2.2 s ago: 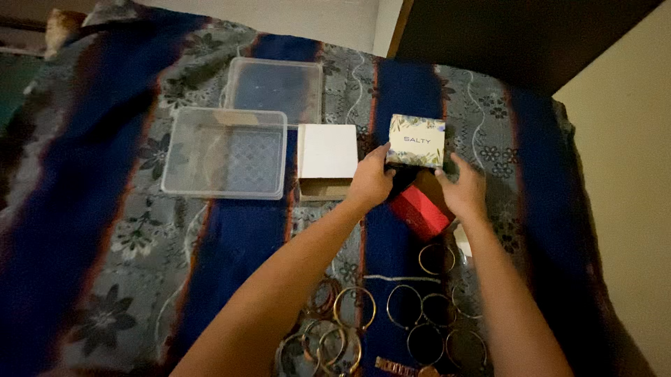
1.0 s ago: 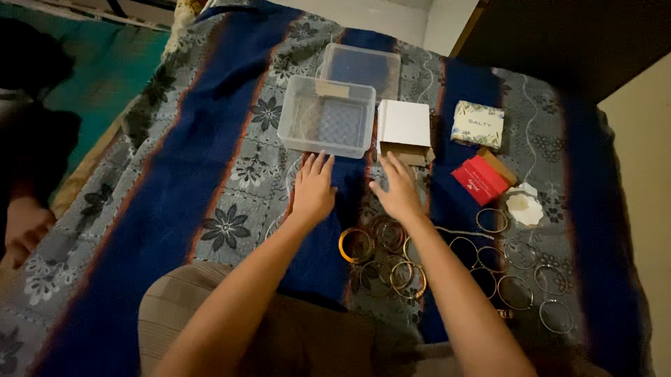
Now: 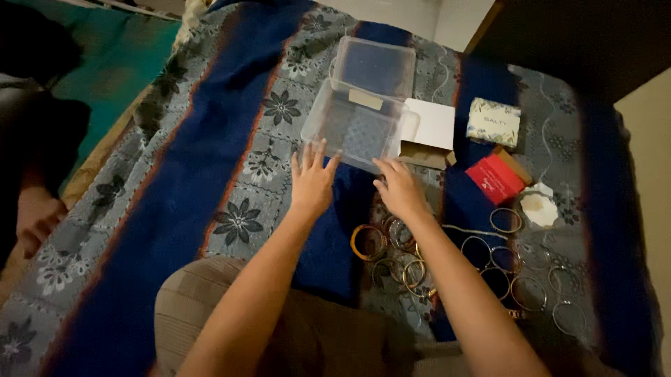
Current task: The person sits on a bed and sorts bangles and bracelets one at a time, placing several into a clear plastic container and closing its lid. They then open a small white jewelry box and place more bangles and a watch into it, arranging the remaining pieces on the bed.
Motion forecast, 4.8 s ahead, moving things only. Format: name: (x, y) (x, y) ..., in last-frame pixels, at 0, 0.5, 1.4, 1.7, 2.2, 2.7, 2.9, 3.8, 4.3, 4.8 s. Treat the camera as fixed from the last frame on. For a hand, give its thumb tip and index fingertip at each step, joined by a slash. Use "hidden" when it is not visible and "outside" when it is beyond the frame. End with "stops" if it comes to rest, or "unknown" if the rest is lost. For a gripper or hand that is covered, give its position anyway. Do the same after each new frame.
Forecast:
clear plastic container: (354, 128) (359, 159) (358, 165) stops
thin dark bangle: hidden hidden hidden hidden hidden hidden (397, 230) (398, 228) (402, 206) (377, 174)
left hand: (323, 181)/(337, 154) (329, 188)/(339, 185) (372, 239)/(384, 218) (378, 243)/(390, 223) (373, 245)/(392, 223) (379, 244)/(392, 213) (381, 242)/(391, 209) (384, 236)/(392, 215) (381, 211)/(386, 194) (354, 186)/(359, 164)
right hand: (376, 182)/(376, 159) (396, 203)/(394, 193) (414, 239)/(409, 224) (402, 242)/(406, 232) (398, 246)/(403, 240) (408, 237)/(412, 232) (416, 235)/(420, 229) (424, 236)/(420, 230) (422, 213)/(419, 208) (395, 178)/(397, 172)

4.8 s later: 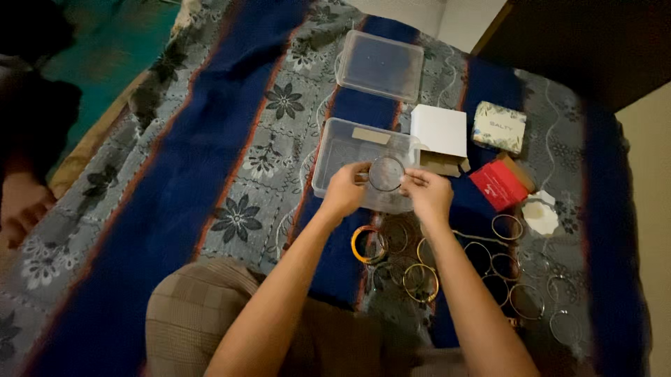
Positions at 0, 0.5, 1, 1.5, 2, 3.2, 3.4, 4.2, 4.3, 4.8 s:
thin dark bangle: (386, 174) (376, 181) stops
orange and red bangle: (368, 244) (368, 244) (368, 244) (368, 244) (368, 244) (374, 243) (374, 242) (383, 237) (385, 236) (398, 199)
left hand: (362, 186)/(368, 163) (357, 191)/(363, 170) (360, 199)/(367, 178) (366, 194)/(371, 168) (367, 209)/(380, 188) (361, 235)/(359, 227) (364, 236)/(361, 226) (372, 228)/(370, 216) (375, 225)/(370, 214) (384, 191)/(378, 186)
right hand: (404, 179)/(407, 173) (388, 178)/(393, 175) (388, 185)/(396, 182) (396, 185)/(404, 172) (409, 228)/(411, 211) (391, 256)/(398, 254) (394, 256)/(400, 254) (399, 250)/(403, 250) (402, 247)/(409, 244) (414, 207)/(414, 208)

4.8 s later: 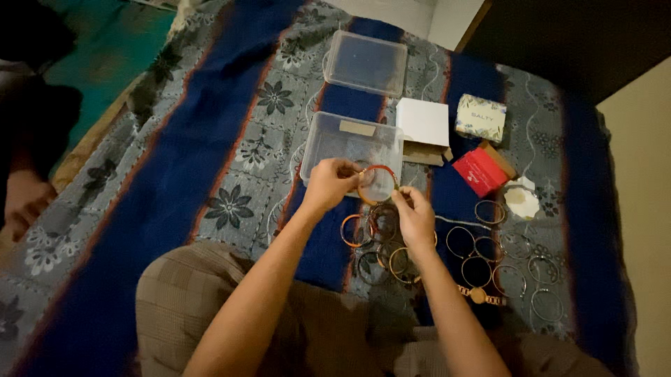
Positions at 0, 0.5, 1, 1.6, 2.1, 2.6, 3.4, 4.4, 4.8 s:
orange and red bangle: (377, 184) (369, 156) (362, 157) (364, 159) (363, 160) (368, 156) stops
thin metallic bangle: hidden hidden hidden hidden hidden hidden (385, 219) (386, 218) (387, 200)
left hand: (364, 177)/(359, 173) (349, 162)/(350, 148) (349, 168)/(349, 149) (354, 180)/(352, 155) (355, 165)/(361, 146) (367, 181)/(370, 173) (367, 229)/(372, 219) (364, 223)/(370, 213) (372, 193)/(377, 184)
right hand: (395, 192)/(395, 194) (382, 166)/(379, 161) (373, 166)/(377, 165) (372, 175)/(379, 169) (376, 171)/(382, 158) (391, 193)/(392, 185) (399, 240)/(401, 229) (397, 238)/(394, 234) (402, 213)/(400, 211)

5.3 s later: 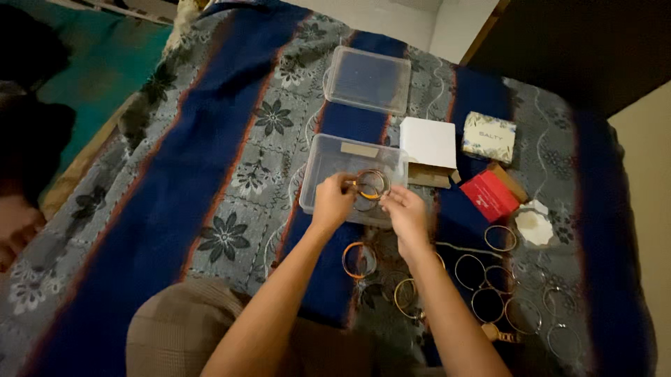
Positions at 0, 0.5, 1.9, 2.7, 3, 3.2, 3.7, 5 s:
dark silver bangle: (376, 298) (376, 298) (376, 298) (376, 298) (376, 298) (378, 295) (381, 287) (398, 249)
left hand: (354, 188)/(354, 177) (352, 186)/(352, 179) (351, 203)/(349, 199) (379, 239)/(380, 207) (374, 261)/(380, 240) (374, 278)/(377, 262) (357, 278)/(355, 275) (377, 242)/(386, 229)
right hand: (382, 198)/(383, 186) (368, 196)/(371, 186) (380, 202)/(390, 180) (398, 245)/(413, 213) (411, 270)/(420, 243) (414, 278)/(416, 256) (402, 294)/(405, 287) (418, 250)/(420, 251)

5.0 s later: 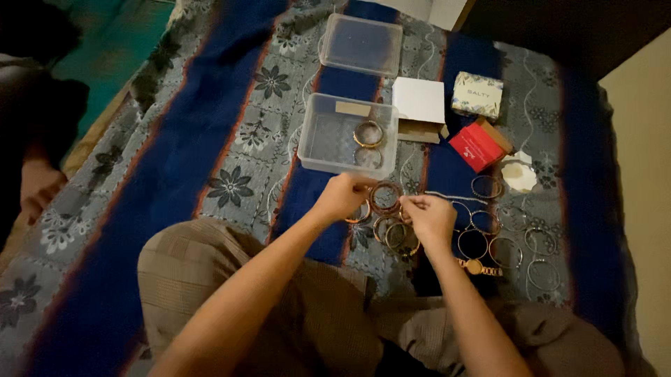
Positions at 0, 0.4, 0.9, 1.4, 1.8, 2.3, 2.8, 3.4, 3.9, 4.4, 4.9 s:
dark silver bangle: (385, 198) (371, 166) (361, 158) (361, 165) stops
left hand: (366, 193)/(373, 182) (350, 165)/(355, 156) (343, 158)/(349, 150) (348, 171)/(346, 168) (348, 172)/(350, 166) (350, 166)/(353, 145) (355, 184)/(362, 154) (352, 217)/(367, 191) (353, 245)/(363, 225) (363, 248)/(372, 239) (368, 244)/(372, 238)
right hand: (403, 198)/(406, 201) (388, 164)/(391, 167) (375, 154)/(381, 156) (375, 161)/(382, 158) (375, 164)/(382, 159) (370, 167)/(385, 143) (379, 194)/(397, 160) (382, 230)/(395, 198) (403, 237)/(407, 225) (405, 238)/(409, 232) (405, 235)/(408, 233)

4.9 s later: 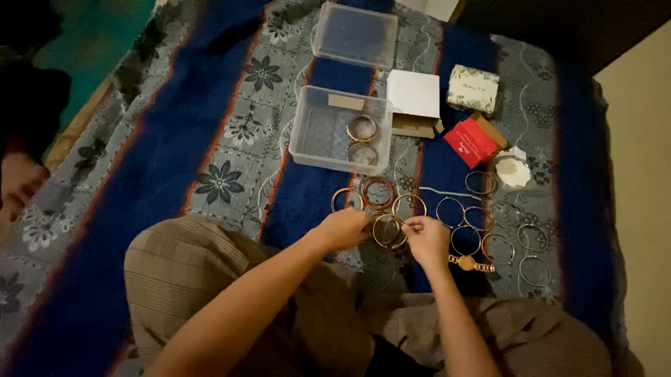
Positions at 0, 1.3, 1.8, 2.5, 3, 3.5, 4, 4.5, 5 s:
gold bangle: (389, 231) (344, 126) (329, 129) (326, 128) (330, 123) stops
left hand: (368, 235)/(371, 229) (333, 134)/(335, 118) (328, 140)/(320, 131) (327, 145)/(319, 130) (340, 153)/(330, 128) (360, 172)/(365, 140) (368, 208)/(378, 190) (374, 226)/(383, 216) (371, 225)/(373, 221)
right hand: (404, 227)/(408, 224) (360, 131)/(361, 129) (343, 129)/(345, 129) (348, 131)/(352, 126) (349, 152)/(361, 117) (380, 192)/(391, 153) (401, 224)/(399, 196) (400, 230)/(404, 213) (404, 230)/(406, 216)

